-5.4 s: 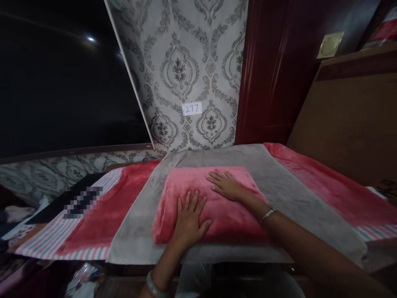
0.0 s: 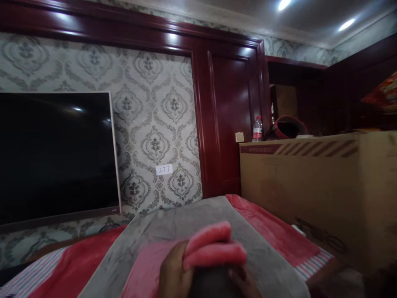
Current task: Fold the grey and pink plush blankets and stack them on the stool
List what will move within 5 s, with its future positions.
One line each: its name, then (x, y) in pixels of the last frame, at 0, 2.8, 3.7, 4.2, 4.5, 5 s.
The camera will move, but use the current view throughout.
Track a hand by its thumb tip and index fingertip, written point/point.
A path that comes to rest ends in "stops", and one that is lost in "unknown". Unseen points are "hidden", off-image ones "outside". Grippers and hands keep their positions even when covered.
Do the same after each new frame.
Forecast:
pink plush blanket: (202, 257) hidden hidden outside outside hidden
left hand: (195, 262)/(198, 249) outside unknown

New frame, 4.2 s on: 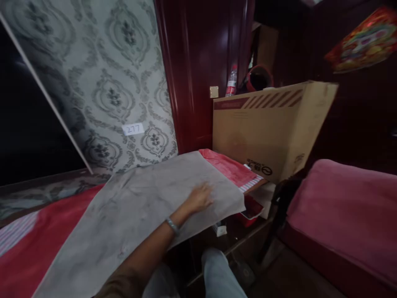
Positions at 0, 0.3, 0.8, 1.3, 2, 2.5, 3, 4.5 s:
grey plush blanket: (146, 211) (146, 211) (146, 211) (146, 211) (146, 211) (146, 211) (146, 211) (160, 187)
left hand: (213, 202)/(215, 187) (148, 216)/(147, 204) (139, 227)/(136, 213) (139, 229)/(135, 216) (139, 229)/(135, 216) (137, 227)/(134, 214) (130, 201)/(128, 195) (99, 193)/(97, 192)

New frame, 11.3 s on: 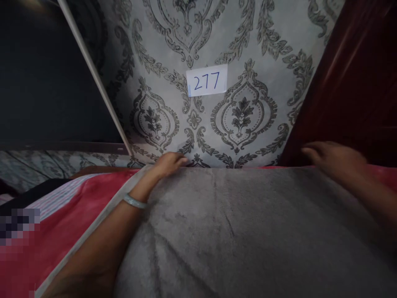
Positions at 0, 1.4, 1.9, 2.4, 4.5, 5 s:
grey plush blanket: (239, 244) (239, 244) (239, 244) (239, 244) (239, 244) (260, 267)
left hand: (187, 162)/(184, 162) (133, 191)/(137, 182) (174, 256)/(174, 222) outside/(70, 274) outside outside

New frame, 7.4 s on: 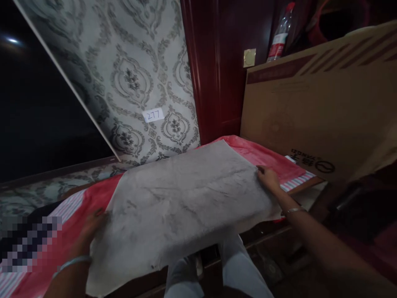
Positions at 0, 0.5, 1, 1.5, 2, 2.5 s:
grey plush blanket: (183, 203) (183, 201) (196, 197) stops
left hand: (104, 211)/(106, 209) (111, 203)/(115, 211) (106, 218)/(111, 213) (155, 202)/(155, 200) (147, 207)/(147, 208) (143, 206)/(146, 208)
right hand: (257, 171)/(255, 166) (250, 166)/(251, 162) unknown

